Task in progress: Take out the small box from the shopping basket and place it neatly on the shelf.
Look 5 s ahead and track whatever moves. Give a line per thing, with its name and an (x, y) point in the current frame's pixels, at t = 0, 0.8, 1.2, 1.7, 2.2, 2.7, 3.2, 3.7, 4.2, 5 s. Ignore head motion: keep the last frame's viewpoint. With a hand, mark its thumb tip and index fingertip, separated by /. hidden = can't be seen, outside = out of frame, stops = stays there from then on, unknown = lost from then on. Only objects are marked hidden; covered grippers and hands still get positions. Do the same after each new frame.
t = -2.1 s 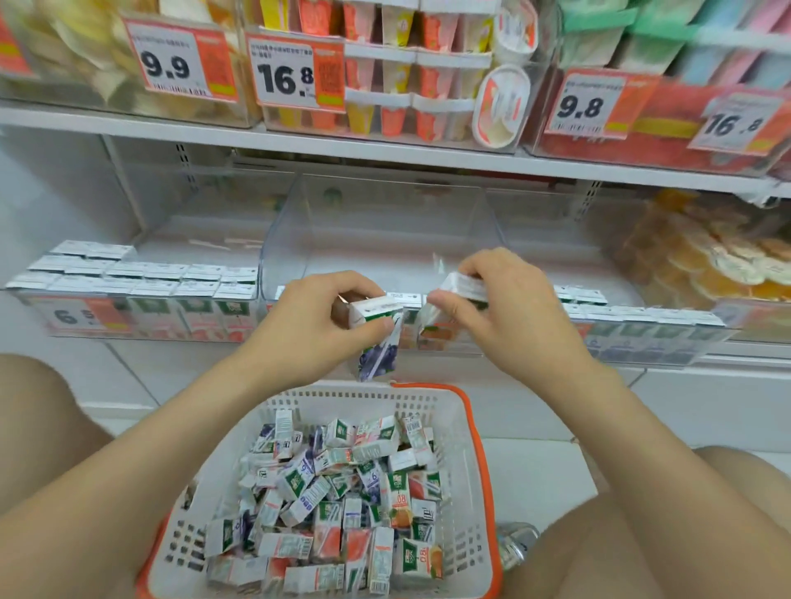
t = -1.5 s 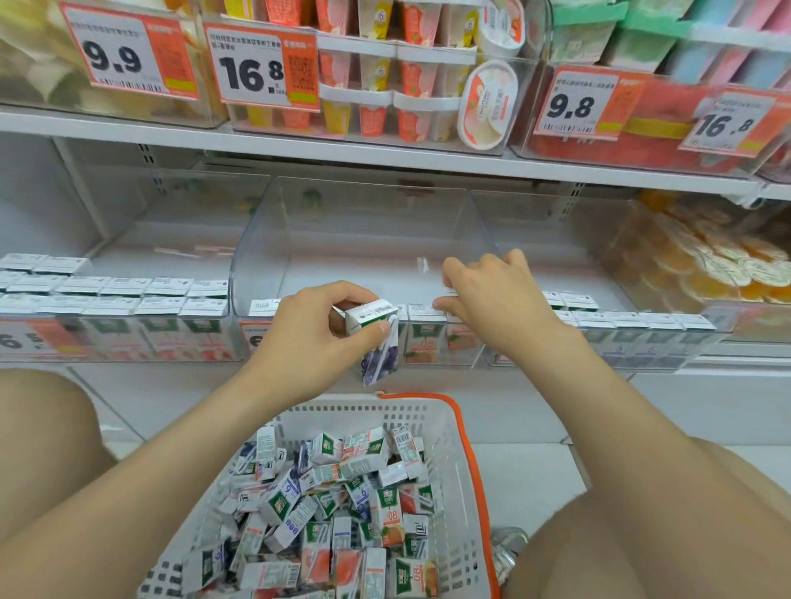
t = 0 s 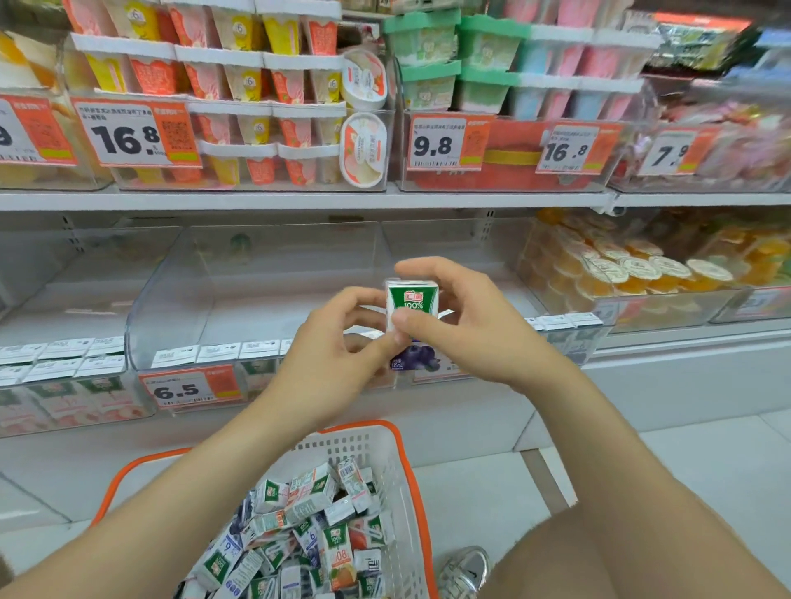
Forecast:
purple grape juice carton: (413, 325) (514, 318) (513, 315) stops
orange juice carton: hidden hidden hidden hidden hidden hidden outside (276, 521) (179, 361) (202, 342)
orange juice carton: (337, 556) (337, 556) (337, 556) (337, 556) (339, 558) (340, 561) (341, 564) (306, 491) (235, 388) (220, 331)
left hand: (406, 326)/(398, 300) (406, 364)/(432, 337) (425, 354)/(437, 337) (297, 496)/(308, 500) outside/(336, 575) outside outside/(304, 595) (257, 498)/(259, 486) (147, 350)/(152, 336) (140, 341)/(181, 329)
right hand: (400, 312)/(397, 275) (535, 317)/(506, 305) (475, 317)/(452, 320) (364, 507)/(369, 513) (355, 534)/(323, 536) (359, 572)/(350, 566) (335, 558)/(337, 535) (279, 482)/(289, 446) (213, 382)/(217, 347) (217, 328)/(220, 317)

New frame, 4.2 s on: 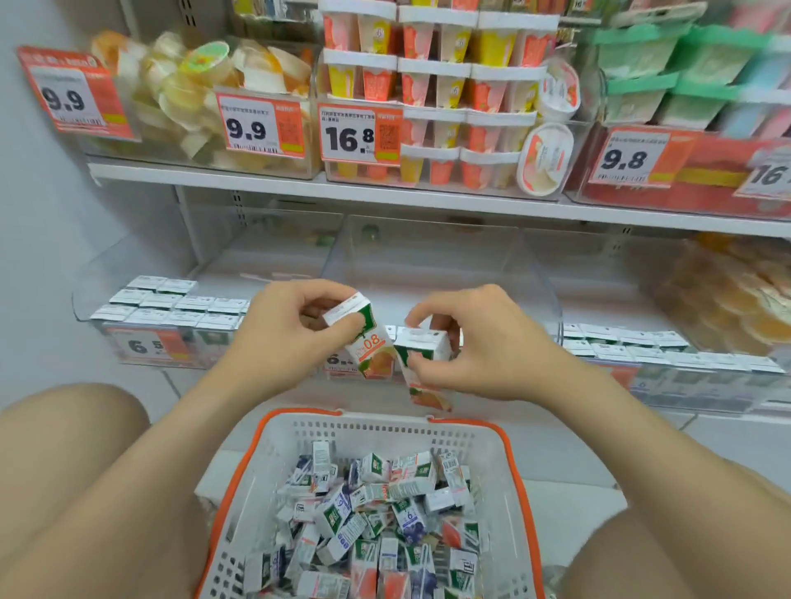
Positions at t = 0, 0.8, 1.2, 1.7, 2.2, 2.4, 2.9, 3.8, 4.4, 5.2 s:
orange juice carton: (362, 335) (351, 316) stops
orange juice carton: (425, 368) (378, 313) stops
pink peach juice carton: (321, 462) (321, 462) (321, 462) (321, 462) (321, 462) (327, 460) (325, 461) (327, 431) (350, 298) (370, 293)
orange juice carton: hidden hidden hidden hidden hidden hidden (361, 476) (384, 434) (438, 281) hidden
left hand: (357, 322)/(366, 311) (316, 311)/(344, 306) (356, 330)/(361, 328) (353, 454)/(359, 449) (309, 463)/(306, 453) (337, 471)/(325, 448) (326, 471)/(311, 444) (335, 430)/(339, 418) (342, 279)/(352, 266) (343, 247)/(349, 274)
right hand: (415, 359)/(409, 329) (380, 310)/(377, 300) (393, 306)/(383, 291) (439, 450)/(436, 459) (422, 486)/(410, 467) (405, 490)/(376, 465) (387, 492)/(363, 466) (380, 423)/(365, 419) (430, 276)/(447, 268) (382, 314)/(377, 267)

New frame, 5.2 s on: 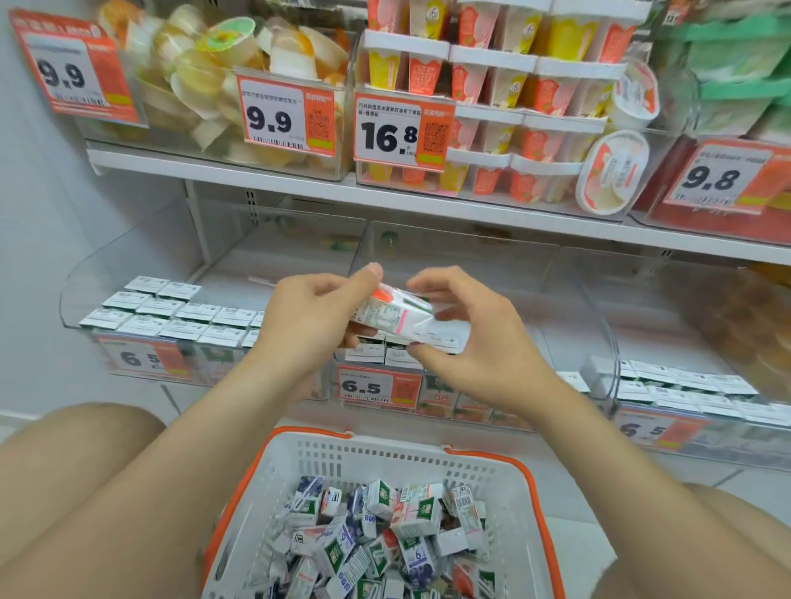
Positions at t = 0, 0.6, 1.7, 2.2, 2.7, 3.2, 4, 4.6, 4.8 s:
pink peach juice carton: (402, 317) (272, 274) (214, 296) stops
purple grape juice carton: (347, 572) (347, 572) (347, 572) (347, 572) hidden hidden (349, 491) (629, 334) (705, 330)
purple grape juice carton: (334, 546) (334, 546) (334, 546) (334, 546) hidden hidden (395, 464) (733, 325) (789, 341)
left hand: (376, 264)/(379, 293) (222, 321)/(213, 307) (263, 401)/(241, 410) (263, 508)/(278, 504) (272, 542)/(321, 505) (286, 501)/(316, 477) (377, 458)/(371, 451) (629, 301)/(619, 295) (706, 317)/(711, 300)
right hand: (415, 343)/(413, 288) (278, 266)/(282, 238) (283, 397)/(288, 420) (374, 532)/(365, 525) (343, 560)/(312, 548) (342, 506)/(339, 480) (383, 420)/(398, 419) (754, 312)/(749, 294) outside

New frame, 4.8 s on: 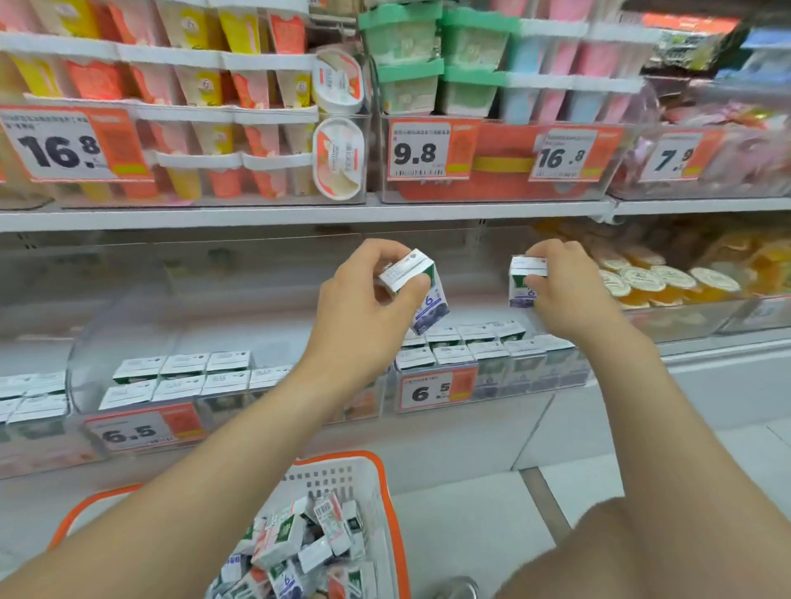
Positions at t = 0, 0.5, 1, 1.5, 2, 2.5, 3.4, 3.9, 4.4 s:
purple grape juice carton: (418, 291) (488, 309) (554, 297) (571, 316) (567, 319) stops
purple grape juice carton: (526, 282) (538, 327) stops
left hand: (418, 279)/(416, 263) (487, 296)/(493, 276) (538, 277)/(518, 262) (507, 345)/(499, 333) (489, 355)/(495, 336) (292, 540)/(282, 540) outside outside outside
right hand: (536, 282)/(531, 258) (559, 331)/(528, 319) (552, 299)/(548, 258) (596, 328)/(573, 300) (550, 322)/(542, 309) (346, 526)/(357, 542) outside outside outside

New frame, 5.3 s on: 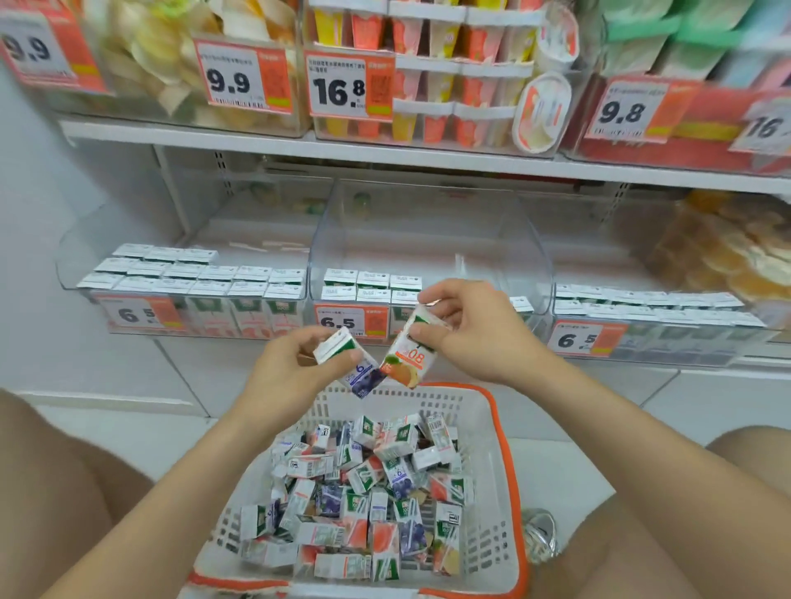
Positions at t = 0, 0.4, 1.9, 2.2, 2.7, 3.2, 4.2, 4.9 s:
purple grape juice carton: (350, 362) (387, 294) (557, 269) (551, 283) stops
orange juice carton: (414, 347) (450, 248) (440, 286) stops
pink peach juice carton: (311, 466) (311, 466) hidden hidden hidden hidden (369, 465) (350, 400)
pink peach juice carton: (446, 488) (446, 488) (446, 488) (446, 488) (446, 488) (446, 488) (448, 484) (410, 406)
left hand: (359, 351)/(350, 341) (400, 276)/(395, 259) (524, 338)/(557, 296) (509, 335)/(535, 309) (427, 419)/(424, 421) (323, 463)/(342, 452) (377, 444)/(364, 440) (343, 403)/(344, 406)
right hand: (410, 329)/(418, 303) (461, 245)/(453, 228) (557, 273)/(550, 254) (562, 276)/(545, 270) (481, 398)/(483, 413) (488, 453)/(469, 451) (480, 497)/(448, 483) (415, 377)/(432, 391)

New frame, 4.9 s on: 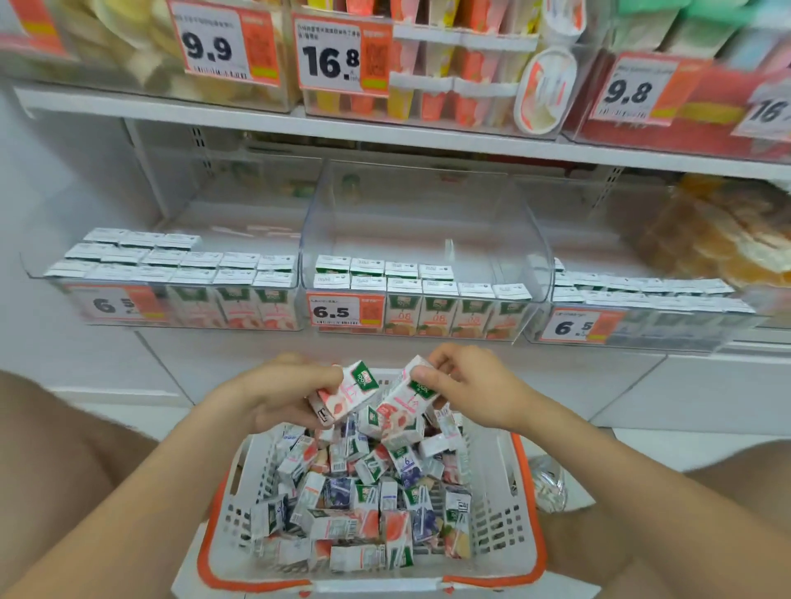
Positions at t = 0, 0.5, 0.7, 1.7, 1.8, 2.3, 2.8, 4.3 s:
pink peach juice carton: (346, 392) (327, 356) (261, 304) (218, 241) (211, 244) stops
pink peach juice carton: (407, 395) (378, 365) (322, 316) (249, 245) stops
purple grape juice carton: (337, 492) (337, 492) (337, 492) (337, 492) (337, 492) (337, 492) (337, 492) (312, 418)
pink peach juice carton: (373, 466) (373, 466) (373, 466) (373, 466) (373, 466) (373, 466) hidden (354, 410)
left hand: (338, 394)/(339, 397) (322, 354)/(324, 338) (249, 294)/(277, 261) (196, 247)/(214, 237) (198, 249)/(216, 234) (293, 404)/(293, 407) (280, 493)/(294, 488) (292, 423)/(312, 391)
right hand: (414, 368)/(429, 381) (362, 323)/(383, 340) (294, 269)/(317, 280) (253, 240)/(247, 232) (255, 239)/(252, 236) (334, 385)/(341, 388) (372, 502)/(374, 502) (317, 408)/(340, 385)

